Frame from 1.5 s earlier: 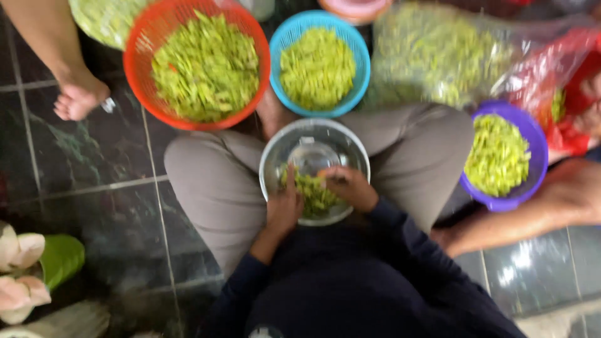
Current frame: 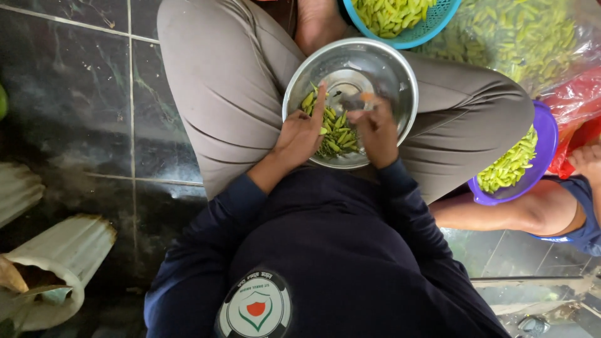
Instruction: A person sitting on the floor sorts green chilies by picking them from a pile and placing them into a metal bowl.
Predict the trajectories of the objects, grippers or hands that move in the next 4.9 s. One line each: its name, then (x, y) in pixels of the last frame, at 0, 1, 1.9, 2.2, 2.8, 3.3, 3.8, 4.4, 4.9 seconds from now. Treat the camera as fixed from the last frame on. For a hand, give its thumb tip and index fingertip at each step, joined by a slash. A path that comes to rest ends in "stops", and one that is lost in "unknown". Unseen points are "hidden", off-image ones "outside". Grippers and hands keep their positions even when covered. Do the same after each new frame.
green chili: hidden (341, 123) (323, 139) (323, 144) (325, 141) (328, 133) (326, 140) hidden hidden
right hand: (368, 109)/(369, 99) (339, 140)/(347, 106) (331, 133)/(331, 129) (332, 139)/(329, 123) (334, 134)/(343, 135) (341, 126)/(353, 121) (326, 147)/(332, 131) (405, 86)/(407, 77) (348, 140)/(343, 124)

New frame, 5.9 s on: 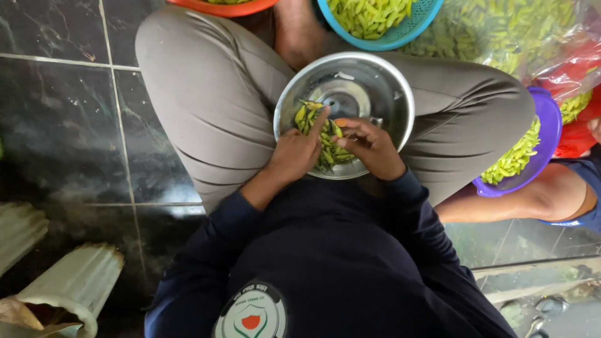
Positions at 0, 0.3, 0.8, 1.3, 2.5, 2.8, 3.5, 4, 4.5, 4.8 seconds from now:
green chili: (335, 137) (323, 143) (325, 145) (324, 143) (326, 137) (327, 137) (326, 139) (326, 139) (327, 139) hidden
left hand: (317, 138)/(323, 108) (326, 149)/(328, 113) (318, 145)/(327, 108) (320, 147)/(328, 119) (321, 141)/(323, 125) (318, 141)/(322, 129) (316, 141)/(322, 125) (319, 140)/(325, 121) (322, 142)/(323, 125) (320, 138)/(328, 123)
right hand: (338, 145)/(336, 123) (323, 154)/(326, 138) (320, 147)/(326, 128) (326, 139)/(327, 131) (329, 135)/(331, 131) (330, 140)/(338, 132) (330, 146)/(333, 133) (340, 130)/(344, 118) (328, 141)/(330, 131) (425, 65)/(444, 42)

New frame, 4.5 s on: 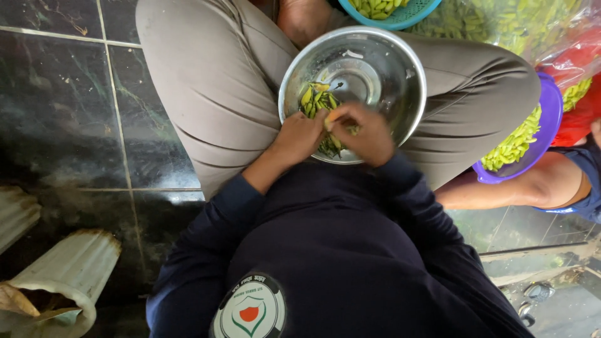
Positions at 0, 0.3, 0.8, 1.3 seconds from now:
left hand: (322, 129)/(323, 111) (321, 123)/(329, 107) (320, 116)/(327, 98) (321, 122)/(329, 107)
right hand: (328, 125)/(331, 115) (432, 38)/(452, 10) (354, 134)/(352, 125) (342, 121)/(339, 114)

